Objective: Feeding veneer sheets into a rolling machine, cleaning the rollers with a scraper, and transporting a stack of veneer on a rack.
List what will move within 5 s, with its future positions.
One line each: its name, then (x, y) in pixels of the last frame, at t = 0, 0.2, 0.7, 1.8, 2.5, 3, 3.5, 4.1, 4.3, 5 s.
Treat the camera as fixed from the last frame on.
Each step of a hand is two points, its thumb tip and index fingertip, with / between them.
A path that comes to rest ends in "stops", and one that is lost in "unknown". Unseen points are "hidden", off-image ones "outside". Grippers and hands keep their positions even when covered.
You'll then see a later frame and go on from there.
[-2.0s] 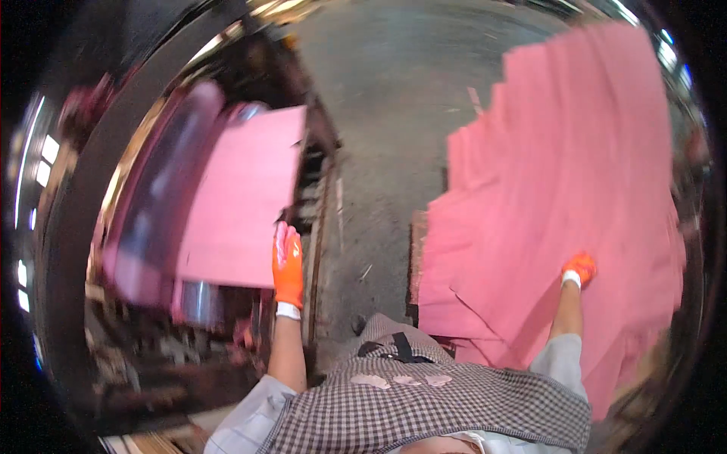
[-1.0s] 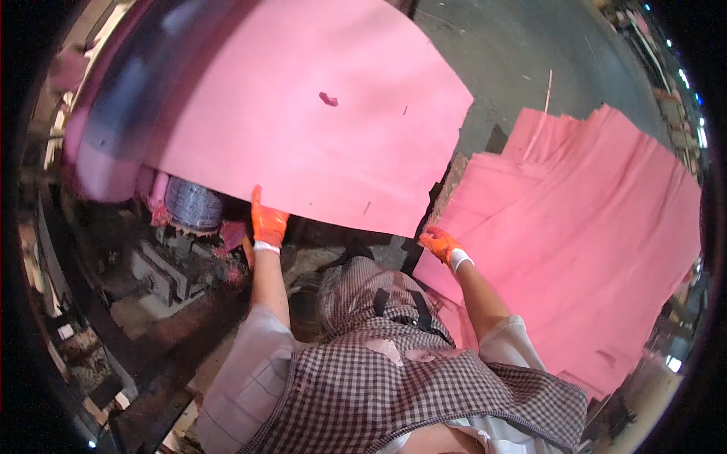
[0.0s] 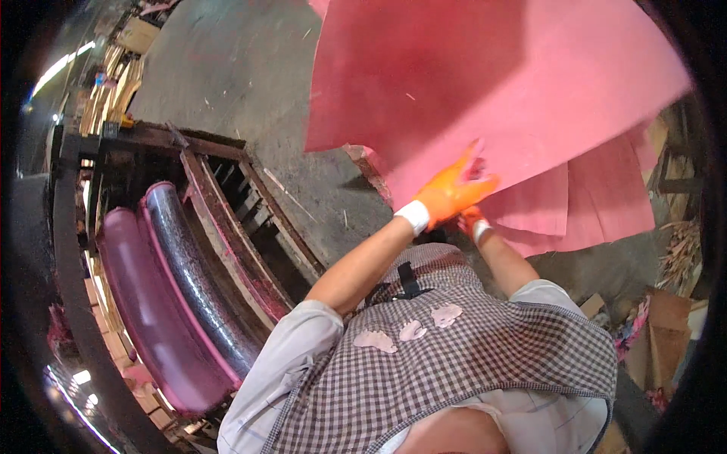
pink veneer sheet: (488, 79) (505, 97) (464, 68) (464, 68) (464, 68) hidden hidden hidden hidden hidden
pink veneer sheet: hidden hidden (188, 284) (216, 284) (206, 106) (457, 53) (448, 34) (412, 44) stops
pink veneer sheet: hidden hidden hidden hidden hidden (188, 296) (188, 296) (229, 290) (227, 286) (187, 157)
left hand: (486, 186)/(475, 145) (396, 192)/(379, 173) (279, 270)/(271, 265) (261, 339)/(266, 336) (345, 87)/(341, 87) (356, 200)/(344, 178) (277, 311)/(267, 310) (274, 349)/(277, 345) (261, 346)/(265, 337) (286, 173)/(295, 185)
right hand: (451, 207)/(452, 203) (476, 209)/(486, 194) (510, 119)/(504, 114) (367, 232)/(373, 216) (414, 157)/(404, 158) (524, 48)/(530, 23) (427, 144)/(434, 148) (387, 230)/(395, 219) (391, 224)/(399, 211) (343, 225)/(343, 217)

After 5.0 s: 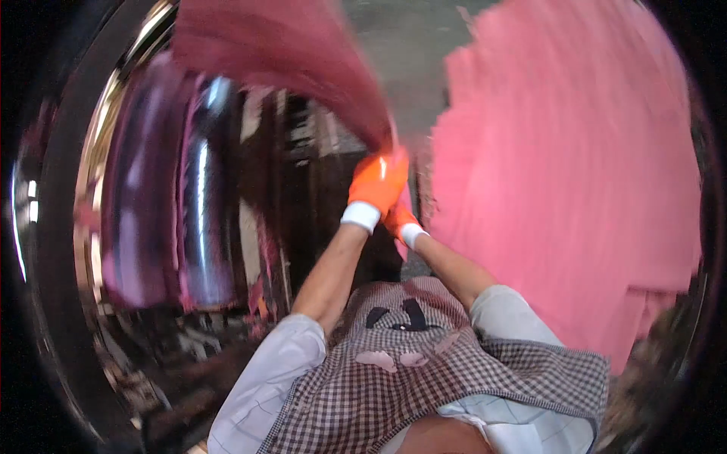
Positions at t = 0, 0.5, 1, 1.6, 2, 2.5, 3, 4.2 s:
pink veneer sheet: (295, 57) (580, 198) (561, 168) (561, 168) (561, 168) (561, 168) hidden hidden
pink veneer sheet: hidden (240, 188) (248, 171) (239, 190) (223, 177) (529, 117) (596, 182) (579, 174)
pink veneer sheet: hidden hidden hidden hidden hidden (200, 162) (200, 162) (273, 186)
left hand: (408, 153)/(396, 165) (539, 286)/(557, 260) (272, 232)/(261, 222) (238, 275)/(243, 272) (310, 231)/(311, 224) (570, 211)/(589, 181) (149, 174)/(129, 165) (299, 257)/(308, 252)
right hand: (385, 220)/(387, 212) (507, 261)/(499, 264) (466, 240)/(468, 237) (391, 227)/(401, 221) (377, 251)/(386, 217) (617, 181)/(621, 173) (586, 234)/(594, 230) (388, 265)/(400, 242)

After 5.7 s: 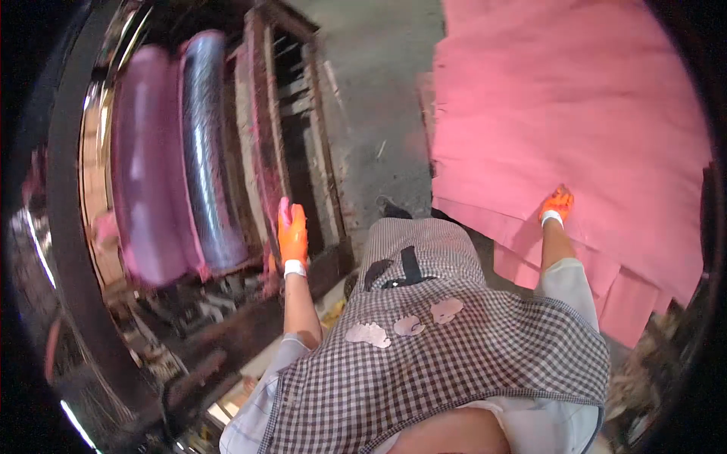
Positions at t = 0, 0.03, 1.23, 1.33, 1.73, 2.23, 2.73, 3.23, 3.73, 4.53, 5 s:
glue-covered scraper: hidden hidden (289, 244) (275, 252) (282, 243) (251, 232) (201, 125) (177, 127) (149, 135) (151, 125) (152, 114)
left hand: (298, 208)/(288, 201) (296, 215)/(285, 209) (306, 262)/(296, 253) (297, 271)/(289, 266) (290, 256)/(290, 257) (258, 239)/(260, 238) (225, 144)/(208, 160) (101, 281)/(93, 296) unknown
right hand: (548, 191)/(556, 185) (545, 190)/(554, 185) (546, 204)/(551, 207) (504, 170)/(514, 177) (403, 123)/(418, 108) (414, 98)/(423, 96) (212, 142)/(216, 153) (199, 128)/(202, 128) (164, 131)/(168, 129) (151, 127)/(153, 130) (156, 116)/(161, 113)

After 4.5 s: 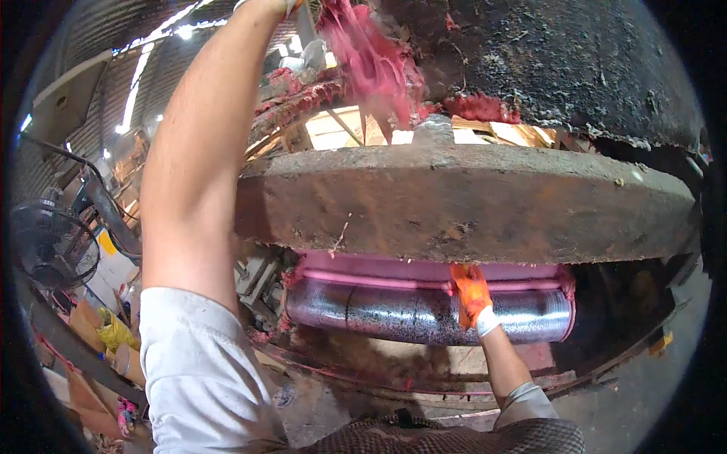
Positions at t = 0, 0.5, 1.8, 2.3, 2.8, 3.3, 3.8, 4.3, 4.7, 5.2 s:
glue-covered scraper: (463, 267) (472, 278) (387, 279) (460, 261) (528, 307) (498, 316) (495, 316) (496, 316) (476, 332) (339, 297)
right hand: (459, 268)/(456, 268) (465, 288)/(467, 294) (413, 314)/(417, 303) (471, 289)/(467, 290) (525, 337)/(530, 332) (500, 344)/(508, 345) (497, 340)/(504, 344) (490, 335)/(486, 341) (463, 350)/(461, 356) (330, 316)/(328, 321)

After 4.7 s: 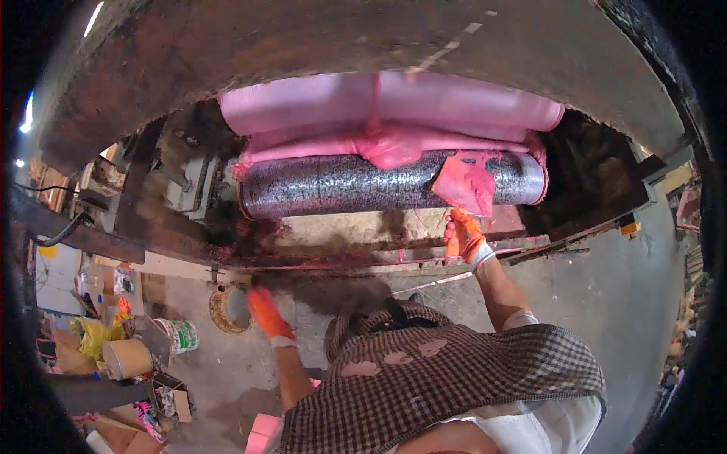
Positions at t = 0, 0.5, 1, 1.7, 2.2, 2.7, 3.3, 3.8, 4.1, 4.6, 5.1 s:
glue-covered scraper: (463, 191) (308, 173) (360, 153) (444, 147) (512, 149) (474, 107) (502, 144) (488, 190) (428, 178) (395, 186) (408, 210)
left hand: (255, 295)/(253, 286) (275, 347)/(281, 346) (276, 349)/(279, 342) (280, 331)/(286, 323) (290, 337)/(295, 336) (287, 314)/(291, 312) (297, 324)/(299, 328) (297, 334)/(298, 334) (287, 322)/(287, 321) (261, 347)/(272, 352) (267, 339)/(273, 342)
right hand: (454, 211)/(452, 218) (304, 200)/(302, 207) (358, 178)/(356, 180) (442, 169)/(441, 167) (507, 170)/(508, 171) (452, 157)/(454, 151) (520, 170)/(520, 175) (477, 231)/(479, 226) (426, 229)/(430, 226) (404, 227)/(410, 226) (396, 261)/(403, 257)

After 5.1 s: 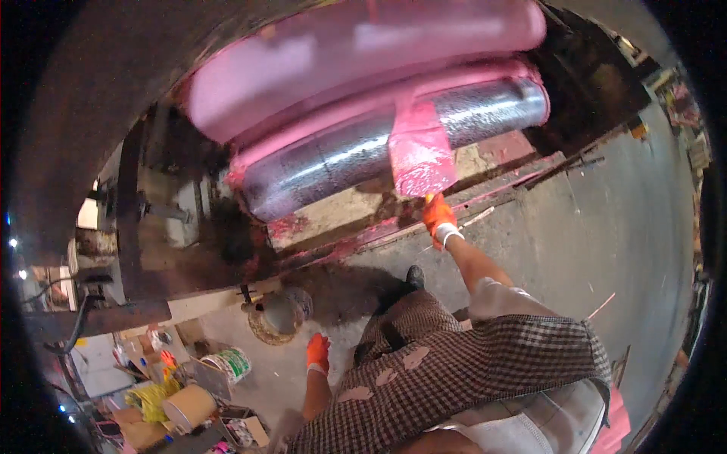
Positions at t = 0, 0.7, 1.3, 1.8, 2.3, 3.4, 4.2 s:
pink veneer sheet: hidden hidden hidden hidden hidden (411, 184) (405, 227)
glue-covered scraper: (421, 159) (437, 121) (419, 212) (317, 213) hidden hidden hidden
left hand: (317, 335)/(324, 335) (377, 252)/(374, 247) (376, 261)/(380, 260) (285, 213)/(299, 223) (300, 269)/(309, 272) (320, 282)/(324, 277) (299, 208)/(306, 204)
right hand: (425, 215)/(431, 209) (431, 151)/(421, 166) (379, 242)/(384, 228) (402, 337)/(417, 329) (373, 410)/(368, 406) (395, 396)/(394, 395) (394, 368)/(397, 368)

